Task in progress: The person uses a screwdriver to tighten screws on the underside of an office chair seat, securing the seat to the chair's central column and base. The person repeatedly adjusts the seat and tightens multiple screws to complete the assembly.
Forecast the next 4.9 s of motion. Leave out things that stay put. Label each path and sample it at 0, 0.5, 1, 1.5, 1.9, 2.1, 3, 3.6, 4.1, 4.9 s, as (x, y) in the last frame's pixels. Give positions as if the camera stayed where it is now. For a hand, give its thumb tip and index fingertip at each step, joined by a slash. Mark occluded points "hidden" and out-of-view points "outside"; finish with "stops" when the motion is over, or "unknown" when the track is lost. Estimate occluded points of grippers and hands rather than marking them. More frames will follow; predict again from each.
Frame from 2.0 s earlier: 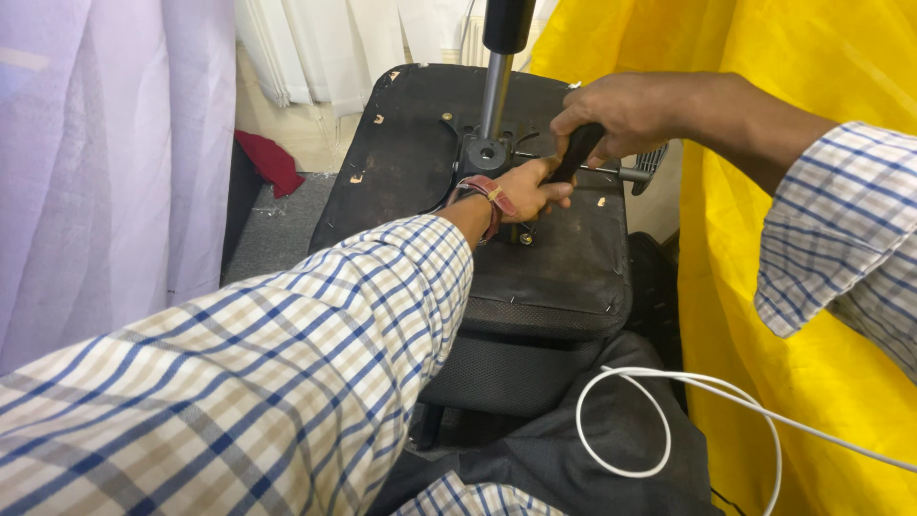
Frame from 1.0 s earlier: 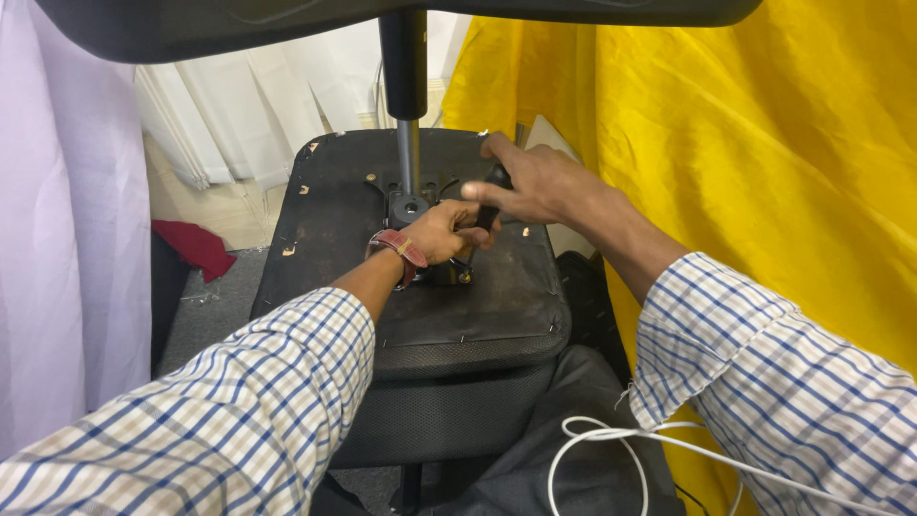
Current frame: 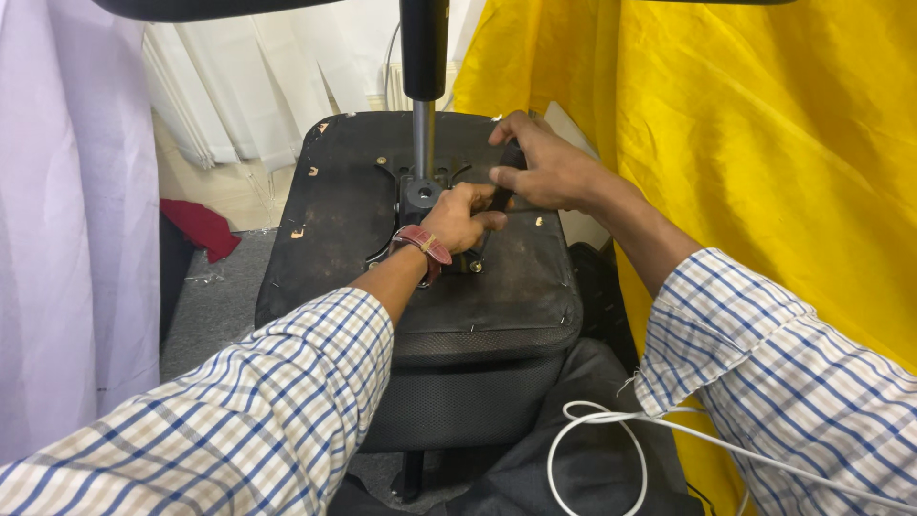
left hand: (504, 222)/(505, 207) (501, 221)/(510, 211) (494, 219)/(515, 215) (493, 221)/(513, 213) (492, 219)/(513, 209) (497, 221)/(514, 211) (502, 220)/(512, 210) (504, 222)/(517, 199) (509, 225)/(517, 209) (508, 236)/(515, 223)
right hand: (493, 176)/(497, 140) (493, 181)/(524, 179) (482, 162)/(543, 168) (490, 163)/(540, 174) (492, 164)/(537, 175) (492, 177)/(528, 179) (511, 183)/(499, 170) (508, 168)/(514, 162) (490, 159)/(539, 164) (504, 159)/(536, 175)

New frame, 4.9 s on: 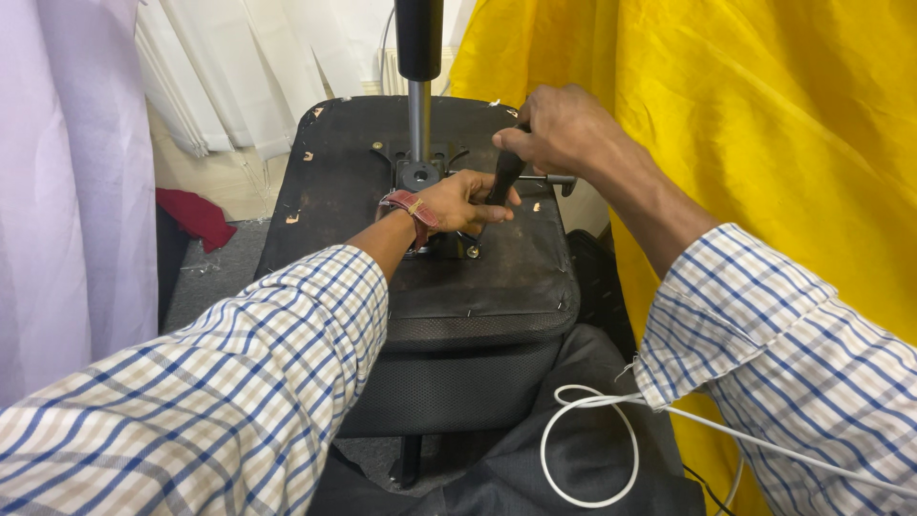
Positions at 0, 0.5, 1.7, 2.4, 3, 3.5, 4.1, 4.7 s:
left hand: (507, 220)/(514, 208) (500, 218)/(507, 211) (494, 222)/(492, 222) (490, 225)/(493, 220) (488, 224)/(494, 219) (486, 219)/(492, 214) (486, 223)/(493, 216) (492, 229)/(496, 222)
right hand: (505, 142)/(537, 160) (494, 142)/(537, 155) (487, 151)/(515, 136) (498, 142)/(541, 159) (505, 180)/(476, 136) (505, 137)/(546, 136) (514, 156)/(519, 145) (498, 148)/(559, 188)

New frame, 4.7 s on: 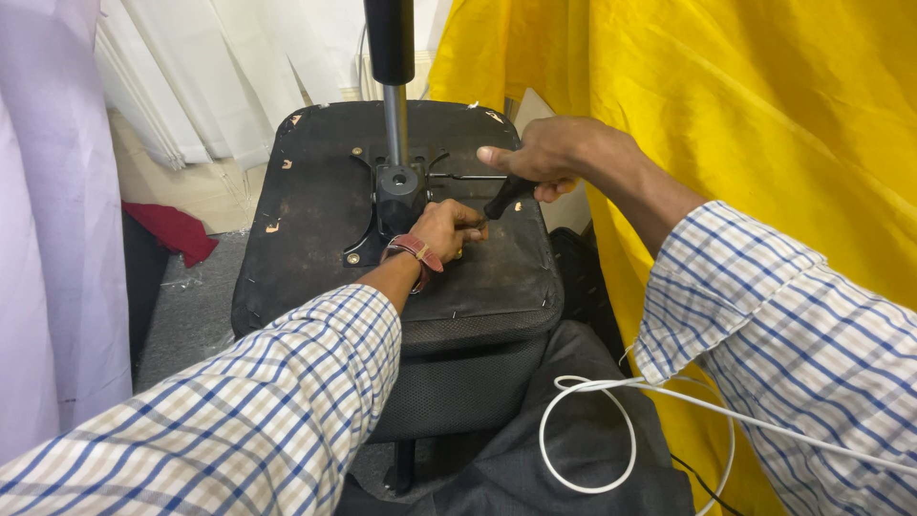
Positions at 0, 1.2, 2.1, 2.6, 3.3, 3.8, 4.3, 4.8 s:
black-handled screwdriver: (499, 205) (485, 194) (484, 192) (485, 189) (489, 186) (493, 185) (496, 193) (500, 192)
left hand: (480, 236)/(484, 228) (480, 235)/(484, 231) (480, 236)/(478, 237) (473, 235)/(477, 230) (471, 237)/(471, 222) (469, 254)/(475, 227) (469, 252)/(471, 234) (480, 253)/(465, 240)
right hand: (480, 157)/(543, 193) (486, 167)/(495, 162) (514, 174)/(493, 172) (509, 167)/(498, 164) (510, 174)/(496, 140) (500, 152)/(498, 138) (486, 143)/(538, 162) (487, 149)/(512, 120)

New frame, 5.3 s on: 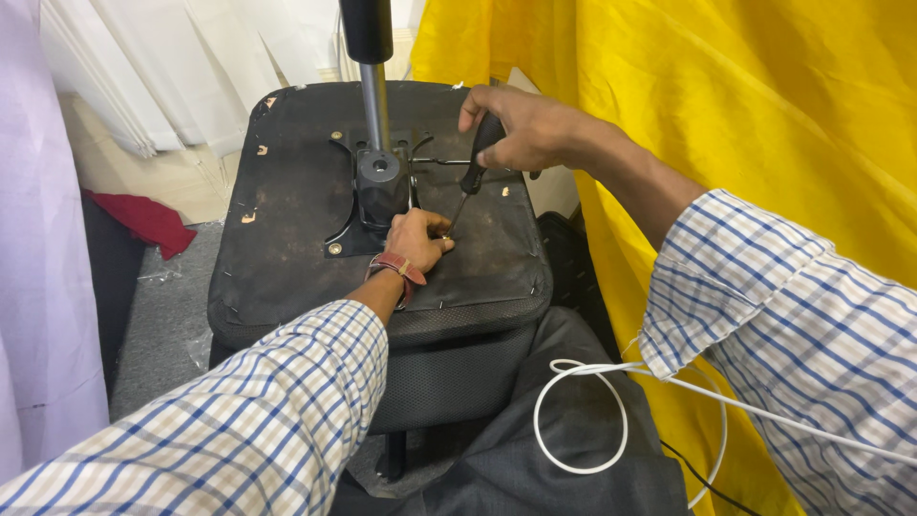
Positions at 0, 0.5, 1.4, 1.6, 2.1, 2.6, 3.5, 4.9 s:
right hand: (483, 162)/(473, 128) (495, 149)/(487, 117) (474, 105)/(502, 93) (493, 134)/(482, 97) (486, 151)/(480, 135) (477, 150)/(484, 136) (472, 143)/(488, 131) (470, 130)/(488, 120)

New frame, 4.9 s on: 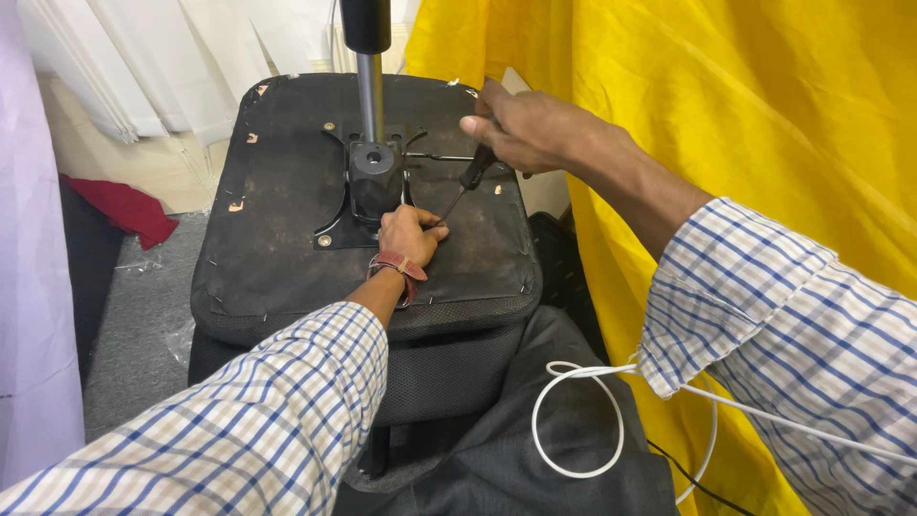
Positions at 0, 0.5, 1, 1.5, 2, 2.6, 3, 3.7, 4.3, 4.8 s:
right hand: (472, 127)/(490, 119) (478, 158)/(471, 123) (461, 136)/(477, 124) (444, 140)/(456, 103) (447, 119)/(497, 122) (454, 132)/(486, 114) (483, 154)/(456, 152) (431, 111)/(491, 131) (442, 120)/(495, 119) (447, 144)/(473, 103)

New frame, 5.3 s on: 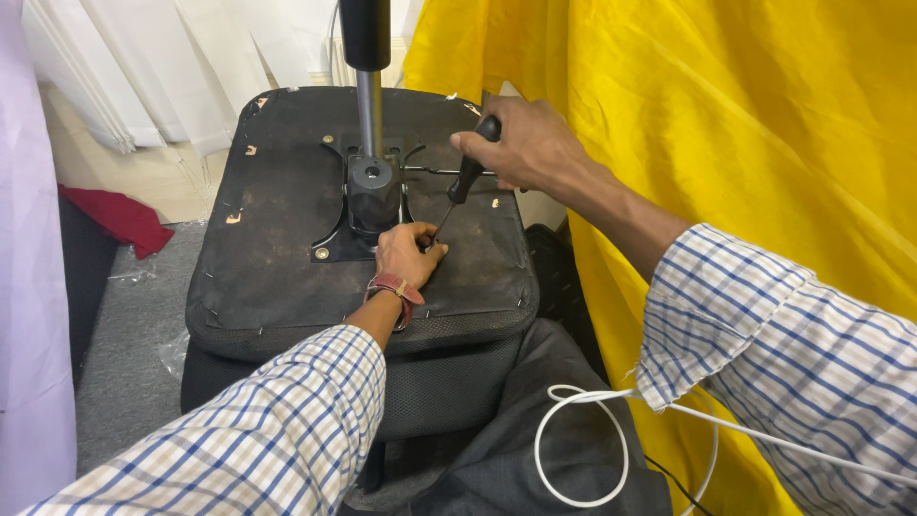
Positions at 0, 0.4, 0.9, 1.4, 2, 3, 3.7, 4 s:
black-handled screwdriver: (461, 185) (477, 188) (472, 184) (468, 181) (477, 164) (514, 251) (524, 233) (590, 252)
brass screw: (427, 244) (437, 244) (433, 238) (427, 236) (437, 235) hidden hidden (520, 206)
left hand: (445, 247)/(434, 233) (442, 249)/(435, 238) (438, 239)/(432, 235) (435, 242)/(426, 230) (444, 240)/(437, 222) (454, 233)/(454, 230) (478, 233)/(478, 213) (532, 210)/(538, 198)
right hand: (462, 141)/(490, 147) (479, 143)/(505, 145) (475, 139)/(500, 139) (474, 127)/(505, 144) (482, 102)/(520, 132) (450, 226)/(454, 221) (471, 220)/(482, 217) (525, 198)/(534, 202)

